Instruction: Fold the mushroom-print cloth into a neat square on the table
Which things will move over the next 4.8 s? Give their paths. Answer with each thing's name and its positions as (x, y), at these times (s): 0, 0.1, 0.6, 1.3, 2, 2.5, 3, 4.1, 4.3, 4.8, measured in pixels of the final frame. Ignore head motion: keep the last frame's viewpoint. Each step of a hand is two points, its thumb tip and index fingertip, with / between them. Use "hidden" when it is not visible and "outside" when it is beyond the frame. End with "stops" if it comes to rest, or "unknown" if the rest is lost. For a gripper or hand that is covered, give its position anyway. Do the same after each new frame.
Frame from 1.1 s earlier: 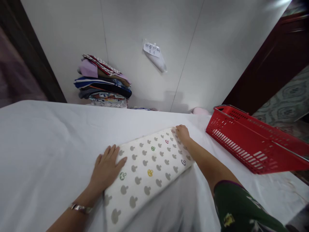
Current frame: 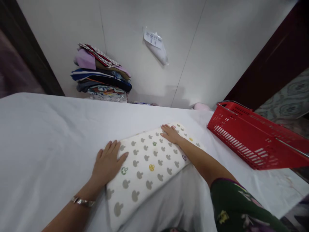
white mushroom-print cloth: (151, 162) (151, 162) (151, 162) (160, 168) (154, 173) (151, 184) (157, 189) (182, 152) (185, 150) (181, 150)
left hand: (125, 154)/(119, 143) (125, 154)/(119, 143) (126, 152)/(121, 142) (111, 175)/(111, 172) (117, 178)/(117, 182) (112, 172)/(111, 176) (106, 171)/(102, 178) (162, 136)/(158, 131) (166, 137)/(161, 131) (162, 138)/(155, 131)
right hand: (161, 134)/(161, 127) (161, 134)/(161, 127) (174, 139)/(174, 133) (138, 217)/(131, 195) (130, 220)/(117, 201) outside outside (200, 147)/(198, 148) (203, 145)/(200, 148) (201, 147)/(201, 153)

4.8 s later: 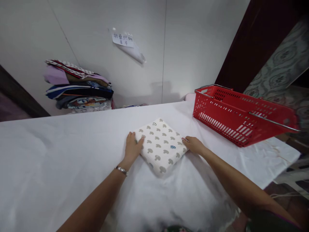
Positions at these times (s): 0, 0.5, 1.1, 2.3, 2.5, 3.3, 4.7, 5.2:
white mushroom-print cloth: (161, 145) (160, 146) (121, 158) (113, 165) (114, 164) (113, 163) (115, 156) (116, 157)
left hand: (142, 137)/(135, 133) (141, 135)/(137, 134) (108, 147)/(105, 142) (82, 187)/(77, 177) (82, 188)/(80, 176) (74, 182)/(77, 171) (134, 158)/(134, 156) (143, 163)/(135, 157)

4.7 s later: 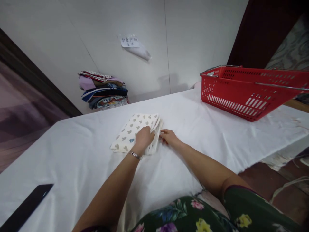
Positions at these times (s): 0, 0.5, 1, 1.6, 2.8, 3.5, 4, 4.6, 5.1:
left hand: (151, 133)/(151, 133) (159, 136)/(152, 133) (151, 135)/(150, 133) (155, 138)/(152, 134) (154, 137)/(151, 132) (151, 135)/(153, 133) (156, 135)/(153, 131) stops
right hand: (160, 135)/(159, 132) (159, 138)/(156, 134) (159, 136)/(158, 131) (158, 124)/(156, 121) (158, 128)/(160, 129) (158, 124)/(157, 125) (161, 122)/(160, 120) (162, 119)/(164, 115) (153, 119)/(155, 115)

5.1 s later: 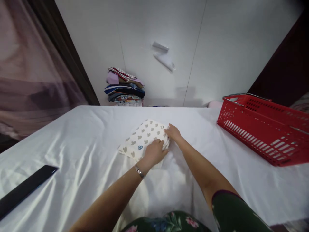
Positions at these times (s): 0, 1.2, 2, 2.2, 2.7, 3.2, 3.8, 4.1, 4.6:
left hand: (168, 149)/(163, 145) (134, 140)/(130, 137) (126, 132)/(123, 129) (123, 135)/(120, 132) (132, 156)/(133, 156) (135, 162)/(135, 158) (137, 161)/(137, 159) stops
right hand: (165, 130)/(167, 125) (159, 154)/(156, 145) (164, 139)/(166, 134) (168, 137)/(168, 132) (166, 143)/(161, 143) (168, 146)/(163, 145) (169, 142)/(164, 143) (167, 139)/(163, 140) (166, 146)/(162, 142)

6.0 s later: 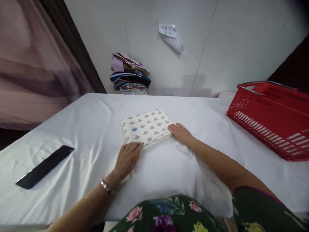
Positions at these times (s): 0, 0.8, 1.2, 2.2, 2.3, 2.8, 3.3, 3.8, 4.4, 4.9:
left hand: (137, 151)/(144, 144) (147, 142)/(147, 135) (134, 127)/(131, 120) (127, 130)/(127, 126) (127, 133)/(127, 130) (134, 146)/(131, 145) (133, 145)/(130, 146) (133, 147)/(132, 151) (139, 152)/(137, 149) (140, 152)/(139, 152)
right hand: (175, 132)/(167, 129) (158, 131)/(157, 124) (158, 132)/(158, 125) (155, 122)/(155, 118) (152, 128)/(150, 126) (139, 151)/(134, 145) (141, 148)/(138, 147) (144, 150)/(139, 151) (163, 137)/(158, 135) (164, 137)/(160, 137)

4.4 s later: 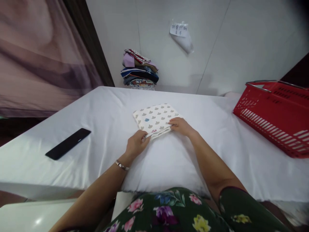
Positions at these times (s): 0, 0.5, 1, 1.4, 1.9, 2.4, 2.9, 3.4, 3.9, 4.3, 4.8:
left hand: (149, 137)/(147, 136) (150, 138)/(149, 138) (151, 137)/(151, 136) (151, 137)/(151, 136) (155, 139)/(154, 133) (153, 136)/(153, 134) (154, 137)/(154, 132) (156, 134)/(157, 129) (155, 137)/(159, 130) stops

